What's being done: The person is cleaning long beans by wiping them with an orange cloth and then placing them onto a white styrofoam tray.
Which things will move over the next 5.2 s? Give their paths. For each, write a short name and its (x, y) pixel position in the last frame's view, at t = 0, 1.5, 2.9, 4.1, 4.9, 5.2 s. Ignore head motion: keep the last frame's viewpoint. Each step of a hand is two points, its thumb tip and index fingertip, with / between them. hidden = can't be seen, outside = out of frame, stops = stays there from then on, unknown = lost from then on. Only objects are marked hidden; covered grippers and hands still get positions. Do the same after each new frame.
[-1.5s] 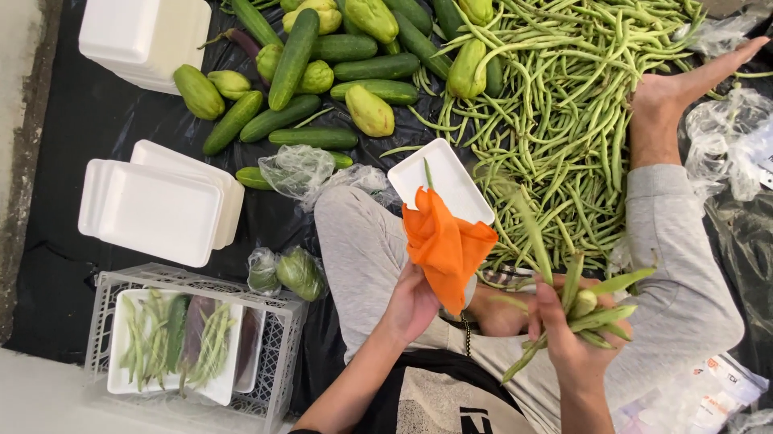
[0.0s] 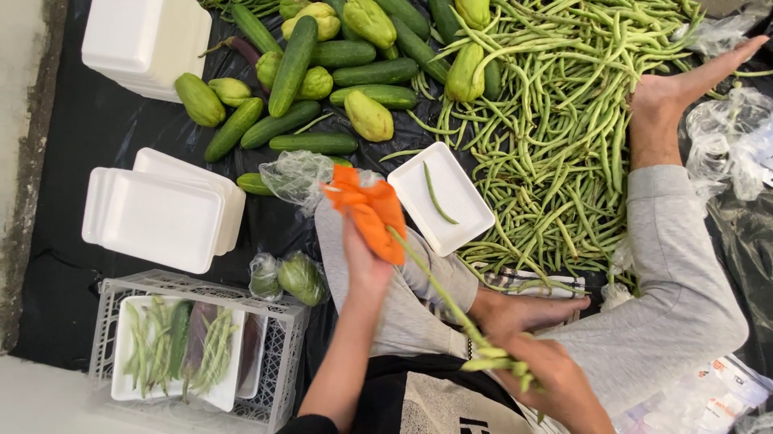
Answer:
orange cloth: (368, 211) (483, 315) (434, 227) (476, 257) (355, 194) (319, 205)
bunch of long beans: (498, 359) (701, 298) (497, 325) (557, 338) (540, 317) (535, 297)
left hand: (384, 217)/(397, 205) (464, 306)/(466, 305) (413, 222)/(435, 217) (445, 256)/(467, 254) (348, 207)/(346, 205) (324, 219)/(311, 206)
right hand: (495, 369)/(489, 345) (663, 260)/(666, 268) (473, 319)/(469, 316) (542, 364)/(531, 370) (514, 311)/(516, 333) (500, 278)/(519, 318)

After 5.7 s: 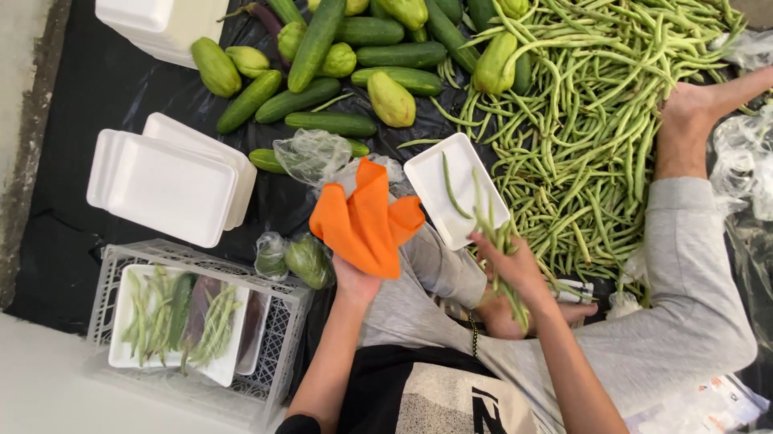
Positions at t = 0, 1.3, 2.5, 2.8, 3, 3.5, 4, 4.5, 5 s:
orange cloth: (366, 223) (406, 227) (466, 271) (465, 270) (457, 252) (447, 228) (417, 219) (451, 265) (453, 276)
bunch of long beans: (502, 259) (511, 242) (499, 251) (504, 250) (528, 258) (504, 285) (483, 305) (571, 293) (471, 282)
left hand: (339, 230)/(353, 207) (389, 233)/(414, 223) (467, 272)/(451, 243) (471, 272)/(469, 242) (443, 260)/(442, 244) (433, 230)/(443, 232) (398, 217)/(403, 216) (417, 246)/(440, 239) (423, 254)/(455, 249)
right hand: (471, 237)/(477, 261) (496, 218)/(495, 219) (470, 236)/(476, 248) (480, 243)/(483, 250) (506, 241)/(506, 249) (473, 280)/(477, 270) (472, 322)/(473, 299) (527, 284)/(539, 274) (466, 304)/(460, 273)

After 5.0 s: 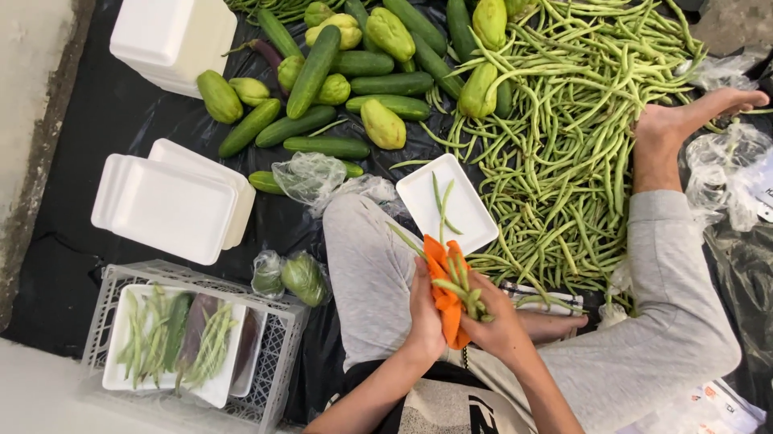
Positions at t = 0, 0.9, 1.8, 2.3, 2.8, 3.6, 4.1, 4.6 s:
orange cloth: (446, 287) (436, 283) (451, 279) (446, 247) (426, 238) (458, 264) (465, 279) (475, 299)
bunch of long beans: (464, 293) (494, 317) (499, 295) (487, 280) (464, 309) (529, 305) (529, 300) (600, 287)
left hand: (416, 266)/(447, 261) (401, 251)/(426, 259) (443, 287)/(470, 289) (448, 266)/(464, 256) (413, 239)/(434, 233) (451, 300)/(456, 292) (479, 305)/(474, 311) (481, 324)/(486, 323)
right hand: (459, 315)/(452, 284) (459, 326)/(464, 300) (476, 286)/(475, 281) (467, 280)/(471, 266) (464, 319)/(467, 304) (501, 317)/(500, 299) (507, 310)/(502, 291) (561, 281)/(569, 268)

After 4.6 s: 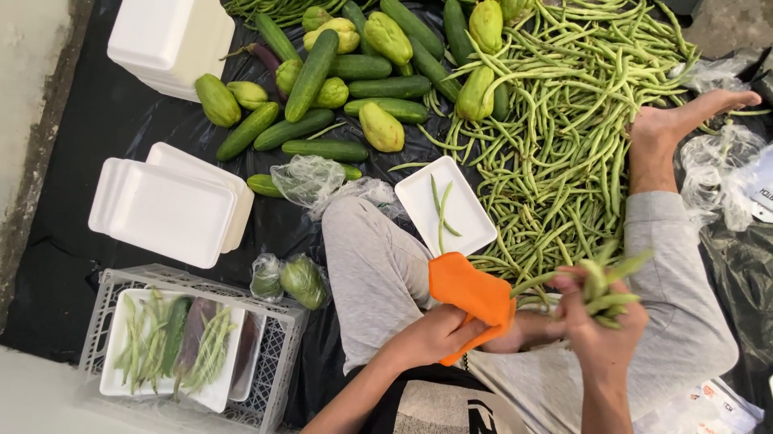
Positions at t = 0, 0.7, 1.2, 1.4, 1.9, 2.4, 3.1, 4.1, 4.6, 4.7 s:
orange cloth: (473, 299) (457, 274) (433, 262) (431, 251) (379, 219) (458, 264) (484, 333) (460, 289) (438, 272) (459, 300)
bunch of long beans: (598, 287) (551, 302) (483, 305) (465, 315) (486, 348) (557, 306) (560, 296) (595, 297) (511, 294) (522, 285)
left hand: (480, 324)/(485, 324) (458, 296)/(465, 311) (470, 283)/(473, 258) (447, 261)/(451, 246) (389, 214)/(389, 207) (441, 266)/(451, 269) (497, 315)/(491, 303) (453, 281)/(469, 270) (421, 264)/(433, 247) (439, 280)/(457, 265)
right hand: (560, 281)/(568, 269) (513, 301)/(518, 288) (476, 312)/(481, 302) (461, 327)/(466, 315) (481, 363)/(479, 351) (519, 306)/(526, 292) (528, 300)/(529, 279) (547, 292)/(555, 276) (477, 291)/(479, 264) (484, 282)/(486, 251)

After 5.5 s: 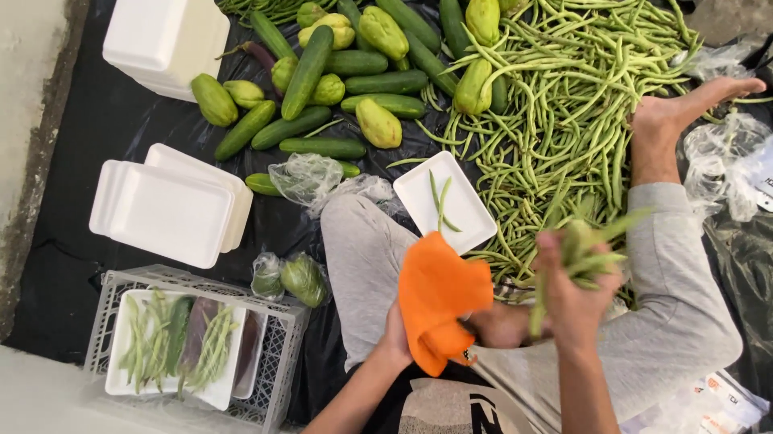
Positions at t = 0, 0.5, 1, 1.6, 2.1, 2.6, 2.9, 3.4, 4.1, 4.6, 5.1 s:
orange cloth: (440, 298) (463, 270) (455, 270) (432, 280) (436, 255) (472, 277) (482, 304) (456, 311) (457, 297) (441, 279) (414, 259)
bunch of long beans: (577, 253) (465, 272) (456, 295) (469, 330) (520, 316) (529, 313) (560, 311) (668, 312) (508, 308) (460, 296) (464, 326)
left hand: (443, 297)/(453, 286) (440, 263)/(449, 250) (426, 256)/(443, 255) (398, 242)/(408, 233) (431, 295)/(445, 300) (493, 317)/(484, 293) (493, 310)/(479, 312) (461, 298)/(466, 309) (453, 291)/(471, 275) (452, 271)/(461, 256) (413, 234)/(415, 221)
right hand: (541, 242)/(550, 241) (449, 271)/(463, 284) (457, 311)/(452, 284) (464, 345)/(457, 326) (492, 326)/(497, 297) (499, 322)/(505, 302) (522, 298)/(525, 293) (651, 278)/(657, 278) (477, 308)/(481, 295) (458, 312)/(463, 287) (456, 339)/(460, 333)

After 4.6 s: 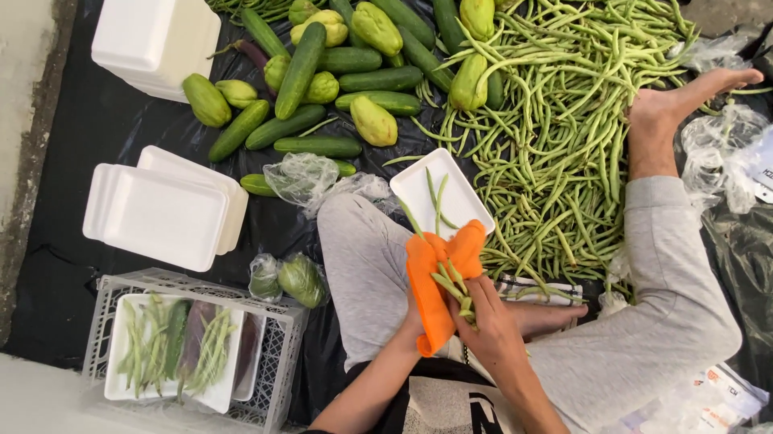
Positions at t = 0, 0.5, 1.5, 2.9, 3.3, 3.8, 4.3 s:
orange cloth: (437, 275) (409, 256) (473, 312) (477, 325) (486, 307) (489, 320) (490, 313)
bunch of long beans: (457, 292) (461, 322) (529, 308) (545, 307) (554, 296) (553, 302) (604, 294)
left hand: (448, 266)/(456, 251) (407, 231)/(410, 217) (474, 294)/(481, 275) (495, 298)/(499, 300) (485, 293)/(494, 292) (492, 310)/(503, 308) (498, 313)/(496, 323)
right hand: (455, 308)/(459, 282) (453, 335)/(457, 329) (500, 307)/(501, 289) (524, 298)/(524, 289) (523, 297)/(530, 272) (508, 303)/(513, 295) (568, 279)/(574, 275)

